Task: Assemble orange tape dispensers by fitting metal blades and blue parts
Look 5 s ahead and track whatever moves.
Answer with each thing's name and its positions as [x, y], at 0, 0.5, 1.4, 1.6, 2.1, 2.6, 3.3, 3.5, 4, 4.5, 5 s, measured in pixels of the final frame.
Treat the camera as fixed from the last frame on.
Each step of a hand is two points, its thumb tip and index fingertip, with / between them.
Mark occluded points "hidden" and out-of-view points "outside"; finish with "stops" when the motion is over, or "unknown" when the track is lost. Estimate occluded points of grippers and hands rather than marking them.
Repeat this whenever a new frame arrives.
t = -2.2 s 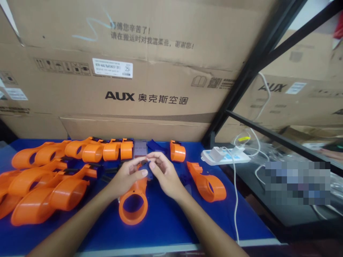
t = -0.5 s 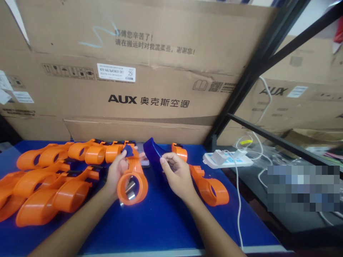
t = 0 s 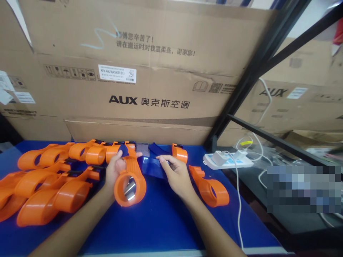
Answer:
orange tape dispenser body: [130, 181] [131, 181] [138, 201] [144, 186] [150, 181] [150, 178] [140, 161] [139, 162] [145, 166] [145, 171] [148, 165]
long curved blue plastic guard: [152, 167] [150, 165] [166, 166] [162, 167] [155, 167] [155, 168] [152, 170] [152, 170] [154, 166] [139, 158] [139, 155]
small blue plastic cap: [123, 151] [119, 153] [134, 172] [135, 162] [138, 162] [137, 164] hidden hidden hidden hidden hidden
left hand: [124, 150]/[139, 151] [121, 152]/[133, 150] [137, 171]/[145, 159] [137, 162]/[137, 151] [139, 163]/[137, 149] [138, 164]/[136, 148] [143, 166]/[137, 155] [142, 165]/[135, 156] [134, 165]/[136, 150] [133, 155]/[132, 151] [132, 152]/[131, 152]
right hand: [160, 157]/[157, 160] [159, 156]/[154, 164] [168, 155]/[170, 142] [161, 160]/[162, 143] [153, 172]/[151, 154] [151, 173]/[150, 154] [148, 178]/[148, 159] [148, 179]/[147, 158] [152, 173]/[154, 151] [159, 165]/[151, 157] [152, 175]/[155, 168]

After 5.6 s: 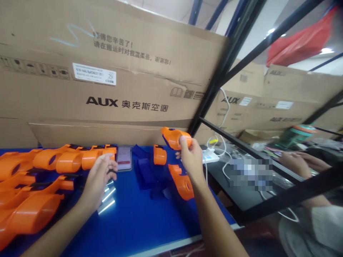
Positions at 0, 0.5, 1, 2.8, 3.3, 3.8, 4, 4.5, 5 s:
orange tape dispenser body: [176, 138] [173, 151] stops
orange tape dispenser body: [181, 183] [181, 183] [184, 184] [97, 169] [98, 169] [101, 171] [103, 172] stops
left hand: [109, 156]/[113, 157] [116, 162]/[117, 159] [120, 165]/[119, 160] [91, 150]/[110, 164] [95, 150]/[111, 166] unknown
right hand: [181, 137]/[180, 142] [176, 149]/[180, 148] [183, 178]/[187, 177] [119, 188]/[120, 185] [110, 192]/[114, 189] [123, 187]/[125, 185] [125, 183]/[128, 185] [122, 181]/[124, 183] [127, 186]/[130, 187]

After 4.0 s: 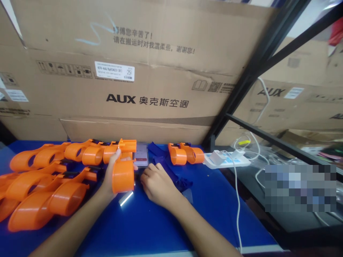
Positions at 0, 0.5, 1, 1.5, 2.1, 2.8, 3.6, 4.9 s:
orange tape dispenser body: [123, 169] [124, 171] [125, 171] [125, 172] [126, 171] [134, 190] [133, 191] [137, 191]
thin metal blade: hidden hidden [140, 186] [140, 183] [142, 179] [155, 157] [156, 153] [141, 155]
left hand: [122, 147]/[131, 163] [124, 149]/[132, 164] [124, 148]/[131, 165] [125, 147]/[130, 165] [125, 148]/[129, 165] [139, 157]/[140, 166] stops
right hand: [143, 181]/[146, 184] [140, 179]/[141, 181] [145, 184]/[147, 186] [143, 181]/[148, 184] [147, 171]/[146, 172] [158, 154]/[158, 158] [157, 154]/[158, 156] [152, 162]/[148, 159]

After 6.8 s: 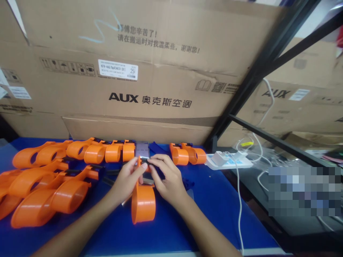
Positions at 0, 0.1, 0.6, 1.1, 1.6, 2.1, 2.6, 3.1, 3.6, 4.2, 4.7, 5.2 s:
orange tape dispenser body: [143, 196] [143, 196] [140, 196] [137, 197] [137, 204] [138, 204] [139, 204] [139, 202] [138, 202] [135, 196] [134, 193] [135, 197]
small blue plastic cap: hidden hidden hidden hidden hidden hidden hidden [188, 177] [181, 175] [171, 173] hidden hidden
shiny curved metal clip: [144, 160] [144, 160] [144, 161] [145, 163] [148, 167] [149, 168] [149, 168] [148, 167] [148, 166] [141, 158] [139, 156] [142, 159]
left hand: [147, 163]/[146, 166] [146, 162]/[146, 165] [145, 163]/[144, 166] [143, 160]/[142, 165] [144, 163]/[142, 167] [147, 166]/[144, 170] [147, 165]/[144, 170] [146, 165]/[144, 169] [146, 164]/[143, 169] [139, 155]/[142, 166] [135, 154]/[140, 169] [138, 157]/[144, 162]
right hand: [154, 166]/[147, 160] [154, 167]/[147, 161] [155, 168]/[145, 165] [154, 167]/[147, 161] [180, 168]/[181, 169] [183, 175]/[183, 176] [186, 182]/[189, 183] [187, 182]/[187, 177] [194, 178]/[190, 179] [164, 172]/[164, 174] [152, 172]/[148, 169] [154, 164]/[154, 170]

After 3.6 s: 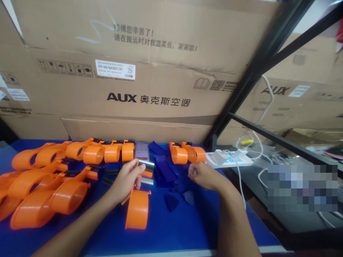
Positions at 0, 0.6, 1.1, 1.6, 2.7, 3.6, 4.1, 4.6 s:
orange tape dispenser body: [138, 201] [134, 196] [133, 193] [134, 196] [134, 190] [138, 191] [143, 196] [140, 197]
small blue plastic cap: [181, 175] [170, 172] hidden hidden [155, 163] [159, 166] [153, 165] [149, 165]
shiny curved metal clip: [147, 166] [140, 157] [138, 156] [140, 158] [135, 153] [140, 156] [141, 161] [139, 162]
left hand: [145, 164]/[143, 169] [137, 155]/[141, 166] [133, 154]/[139, 169] [136, 157]/[143, 162] [131, 152]/[139, 165] [138, 155]/[140, 160] [146, 167]/[143, 164] [143, 166]/[141, 166]
right hand: [194, 177]/[190, 178] [163, 171]/[163, 173] [150, 172]/[147, 169] [153, 164]/[153, 170] [153, 164]/[160, 168] [156, 164]/[159, 168] [154, 166]/[157, 169] [151, 171]/[152, 174]

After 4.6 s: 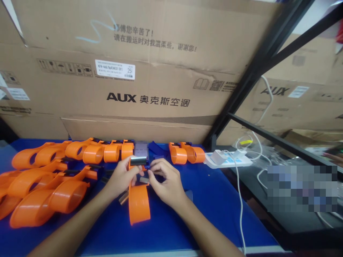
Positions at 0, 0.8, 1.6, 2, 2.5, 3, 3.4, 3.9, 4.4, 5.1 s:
orange tape dispenser body: [139, 197] [139, 198] [140, 210] [134, 211] [134, 211] [133, 187] [132, 185] [128, 191] [129, 192] [120, 187]
long curved blue plastic guard: hidden hidden hidden hidden hidden [162, 166] [162, 168] [151, 163] [148, 166] [145, 169]
small blue plastic cap: [148, 165] [146, 164] [153, 171] [145, 170] [146, 172] [134, 153] [132, 153] [127, 154] [127, 154] [122, 153]
left hand: [142, 166]/[140, 165] [142, 165]/[141, 165] [147, 183]/[154, 161] [150, 173]/[153, 162] [152, 174]/[151, 162] [134, 151]/[143, 157] [131, 150]/[144, 159] [127, 153]/[139, 150] [125, 153]/[139, 149] [122, 151]/[141, 150]
right hand: [150, 171]/[151, 174] [151, 170]/[148, 171] [156, 165]/[155, 159] [150, 168]/[156, 164] [150, 170]/[156, 166] [160, 167]/[165, 163] [166, 167]/[165, 167] [157, 162]/[152, 153] [151, 170]/[151, 150] [149, 176]/[147, 166]

